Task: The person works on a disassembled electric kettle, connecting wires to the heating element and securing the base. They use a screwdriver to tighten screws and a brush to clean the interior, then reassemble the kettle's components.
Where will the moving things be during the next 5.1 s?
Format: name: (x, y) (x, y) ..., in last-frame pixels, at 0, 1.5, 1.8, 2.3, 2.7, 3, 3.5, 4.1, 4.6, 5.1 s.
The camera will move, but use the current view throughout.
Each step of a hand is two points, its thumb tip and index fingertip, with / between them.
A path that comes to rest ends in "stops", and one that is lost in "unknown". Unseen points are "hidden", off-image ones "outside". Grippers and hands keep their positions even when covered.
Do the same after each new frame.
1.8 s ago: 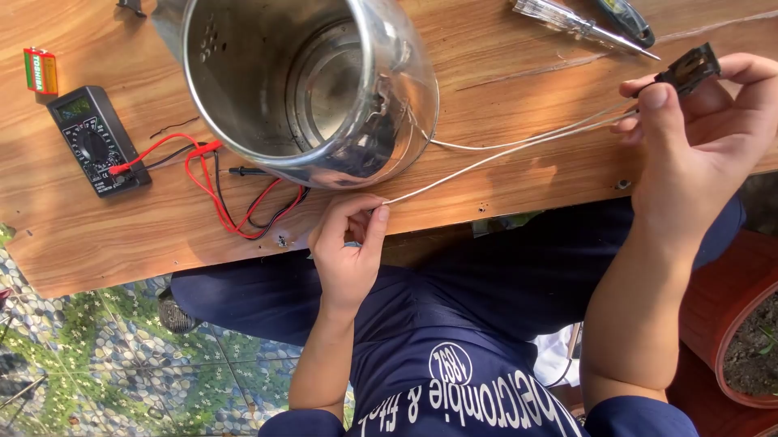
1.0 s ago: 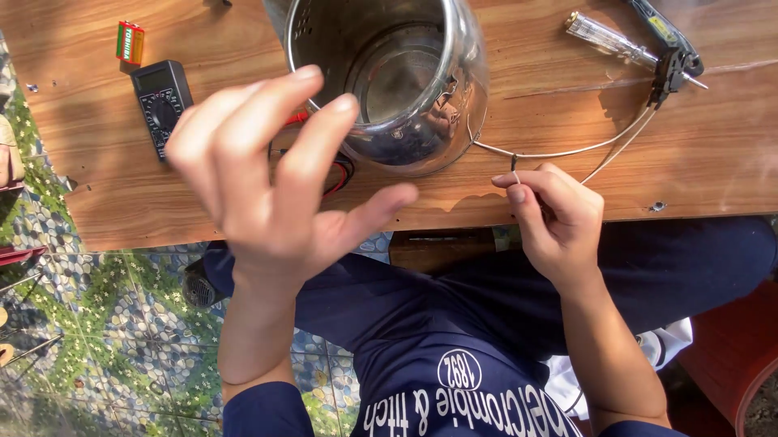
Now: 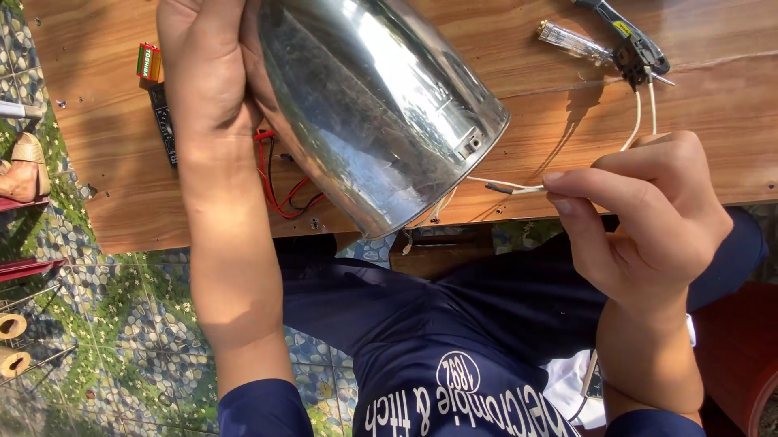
stainless steel kettle body: (371, 107) (381, 104) (379, 100) (377, 76) (379, 80) (381, 75) (379, 75) (379, 72) (391, 68) (391, 72)
white wires: (529, 189) (630, 64) (621, 55) (619, 56) (627, 43) (631, 36) (468, 141) (482, 163) (474, 163) (590, 157)
left hand: outside outside/(303, 30) outside/(294, 37) (415, 206)/(411, 163) (420, 160)/(434, 155) (415, 159)/(428, 155) (413, 157)/(430, 152) (424, 157)/(431, 162) (420, 158)/(423, 165) (416, 171)/(415, 174)
right hand: (560, 174)/(558, 177) (499, 111)/(460, 143) (508, 99)/(471, 139) (497, 97)/(468, 129) (482, 109)/(462, 134) (499, 112)/(465, 129) (513, 115)/(478, 147) (455, 182)/(479, 201) (429, 209)/(461, 172) (424, 183)/(438, 171)

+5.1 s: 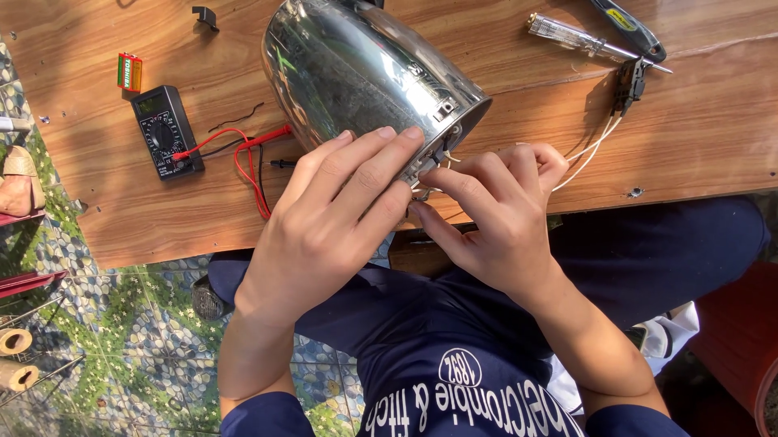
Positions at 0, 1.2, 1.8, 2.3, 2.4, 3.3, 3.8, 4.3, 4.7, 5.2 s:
stainless steel kettle body: (368, 87) (372, 74) (368, 80) (367, 82) (366, 83) (367, 80) (369, 88) (368, 86) (368, 89) (362, 130)
white wires: (581, 160) (576, 169) (579, 166) (584, 163) (583, 163) (559, 186) (554, 192) (566, 195) (462, 159) (505, 204)
left hand: (402, 185)/(402, 187) (420, 166)/(432, 155) (416, 161)/(430, 154) (415, 159)/(429, 154) (414, 159)/(430, 155) (415, 172)/(433, 153) (416, 184)/(423, 142) (423, 183)/(424, 135) (419, 187)/(420, 136) (299, 167)/(359, 89)
right hand: (413, 193)/(426, 180) (435, 169)/(448, 180) (439, 162)/(460, 170) (449, 178)/(463, 185) (451, 179)/(465, 193) (442, 176)/(443, 184) (444, 173)/(445, 174) (453, 190)/(465, 183) (439, 189)/(443, 195) (449, 191)/(477, 146)

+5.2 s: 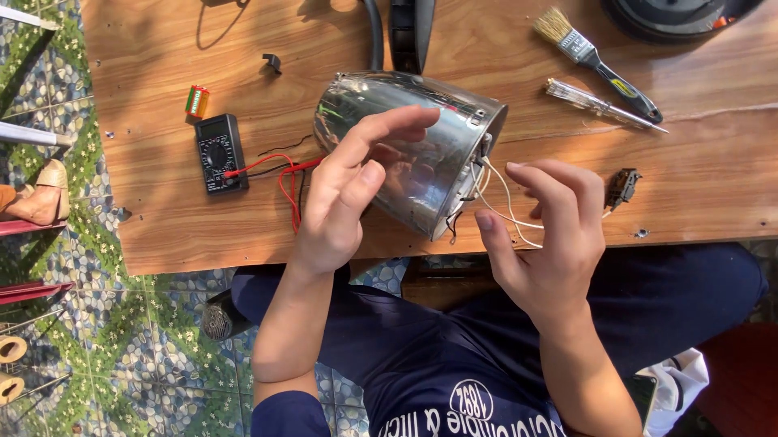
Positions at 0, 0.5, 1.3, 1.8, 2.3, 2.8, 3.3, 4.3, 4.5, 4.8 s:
stainless steel kettle body: (416, 151) (416, 151) (416, 151) (416, 151) (419, 166) (419, 168) (423, 159) stops
black-handled paintbrush: (596, 63) (596, 63) (602, 55) (715, 36) (609, 215) (581, 183) (591, 148) (531, 250) (528, 249) (517, 251)
left hand: (381, 166)/(423, 117) (80, 324)/(97, 322) (159, 390)/(153, 322) (273, 282)/(281, 234) (393, 153)/(385, 67) (399, 140)/(383, 58) (401, 130)/(394, 53) (405, 116)/(399, 46) stops
right hand: (485, 205)/(509, 170) (546, 200)/(574, 150) (618, 85)/(634, 77) (755, 101)/(760, 97) (656, 217)/(656, 205) (636, 163)/(629, 161) (649, 144)/(637, 148) (564, 259)/(553, 254) (559, 262)/(549, 259) (546, 254)/(544, 248)

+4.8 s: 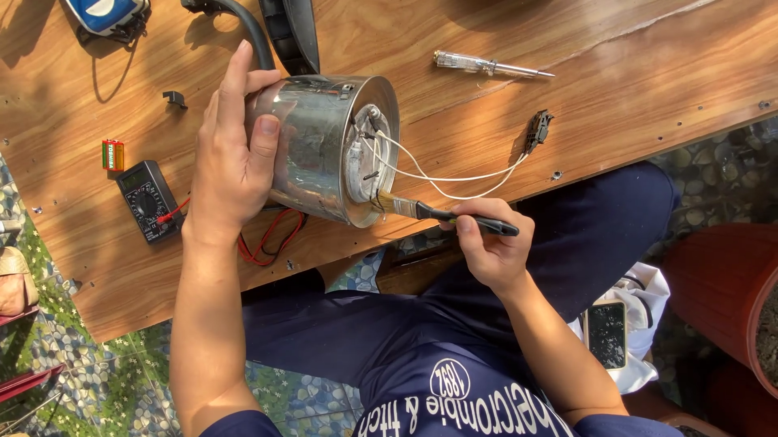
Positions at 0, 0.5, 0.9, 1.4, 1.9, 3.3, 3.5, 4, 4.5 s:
black-handled paintbrush: (440, 215) (426, 201) (427, 212) (421, 203) (420, 180) (411, 153) (414, 150) (492, 193) (433, 123)
left hand: (268, 116)/(245, 47) (266, 120)/(241, 48) (264, 121)/(241, 48) (269, 121)/(242, 50) (270, 123)/(243, 52) (270, 121)/(245, 49) (270, 119)/(248, 49) (266, 128)/(242, 52) (264, 132)/(234, 53)
right hand: (463, 210)/(461, 204) (443, 207)/(439, 203) (442, 214)/(438, 208) (425, 199)/(419, 194) (425, 195)/(420, 191) (425, 175)/(417, 170) (427, 181)/(421, 168) (521, 225)/(509, 206) (447, 121)/(440, 128)

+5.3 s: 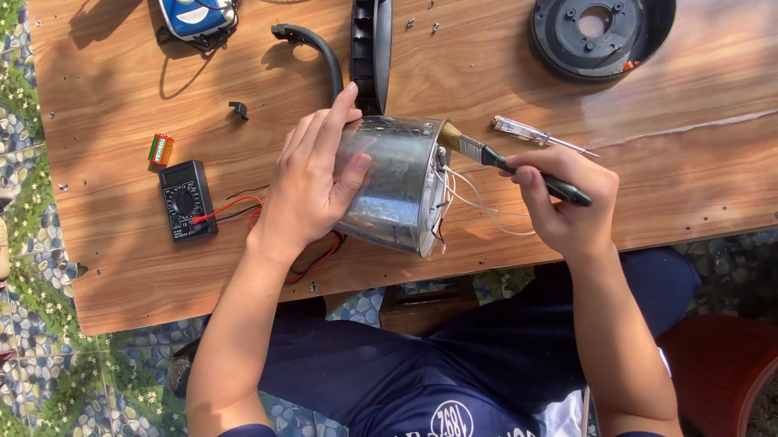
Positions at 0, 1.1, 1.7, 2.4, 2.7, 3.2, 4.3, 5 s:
stainless steel kettle body: (389, 182) (394, 184) (396, 182) (398, 180) (397, 178) (397, 181) (374, 208) (370, 219)
black thermostat switch: (593, 187) (593, 187) (593, 187) (593, 187) (589, 185) (582, 182) (313, 98) (294, 160)
white wires: (486, 211) (486, 211) (486, 211) (486, 211) (486, 211) (486, 211) (461, 231) (471, 221)
black-handled paintbrush: (508, 165) (685, 113) (673, 89) stops
left hand: (365, 158)/(350, 89) (368, 163)/(355, 95) (370, 161)/(356, 95) (370, 162)/(357, 95) (369, 163)/(357, 98) (368, 175)/(356, 106) (355, 222)/(344, 161) (351, 240)/(332, 202)
right hand: (525, 164)/(514, 172) (757, 107)/(714, 119) (596, 169)/(585, 153) (465, 180)/(442, 160) (531, 146)/(509, 125) (573, 186)/(599, 208) (296, 116)/(393, 104) (293, 169)/(291, 144)

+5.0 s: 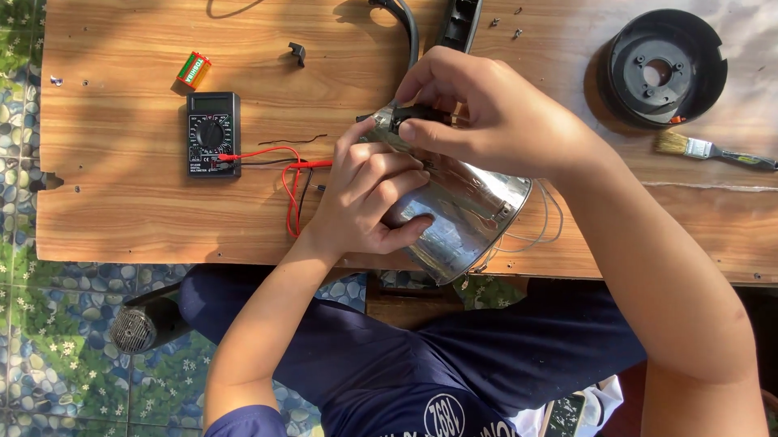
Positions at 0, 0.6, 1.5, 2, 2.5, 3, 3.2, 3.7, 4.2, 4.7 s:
stainless steel kettle body: (452, 200) (450, 189) (452, 184) (439, 187) (505, 162) (494, 150) (523, 146) stops
black thermostat switch: (416, 119) (538, 78) (468, 104) (507, 127) (601, 156) (600, 150) (628, 174) (690, 262) (637, 216) (599, 190)
white wires: (545, 225) (578, 206) (559, 229) (553, 255) (549, 243) (546, 231) (551, 232) (589, 235) (573, 207) hidden
left hand: (432, 216)/(424, 174) (434, 213)/(429, 174) (443, 207)/(397, 141) (404, 271)/(359, 215) (489, 262)/(432, 190) (474, 233)/(442, 184) (482, 251)/(443, 204) (546, 195)/(507, 171) (557, 218)/(545, 185) (599, 194)/(570, 200)
right hand: (407, 129)/(407, 103) (564, 88)/(533, 29) (492, 100)/(477, 77) (528, 120)/(519, 110) (630, 163)/(618, 135) (630, 159)/(622, 126) (642, 191)/(661, 153) (681, 262)/(715, 245) (630, 217)/(659, 189) (602, 204)/(621, 164)

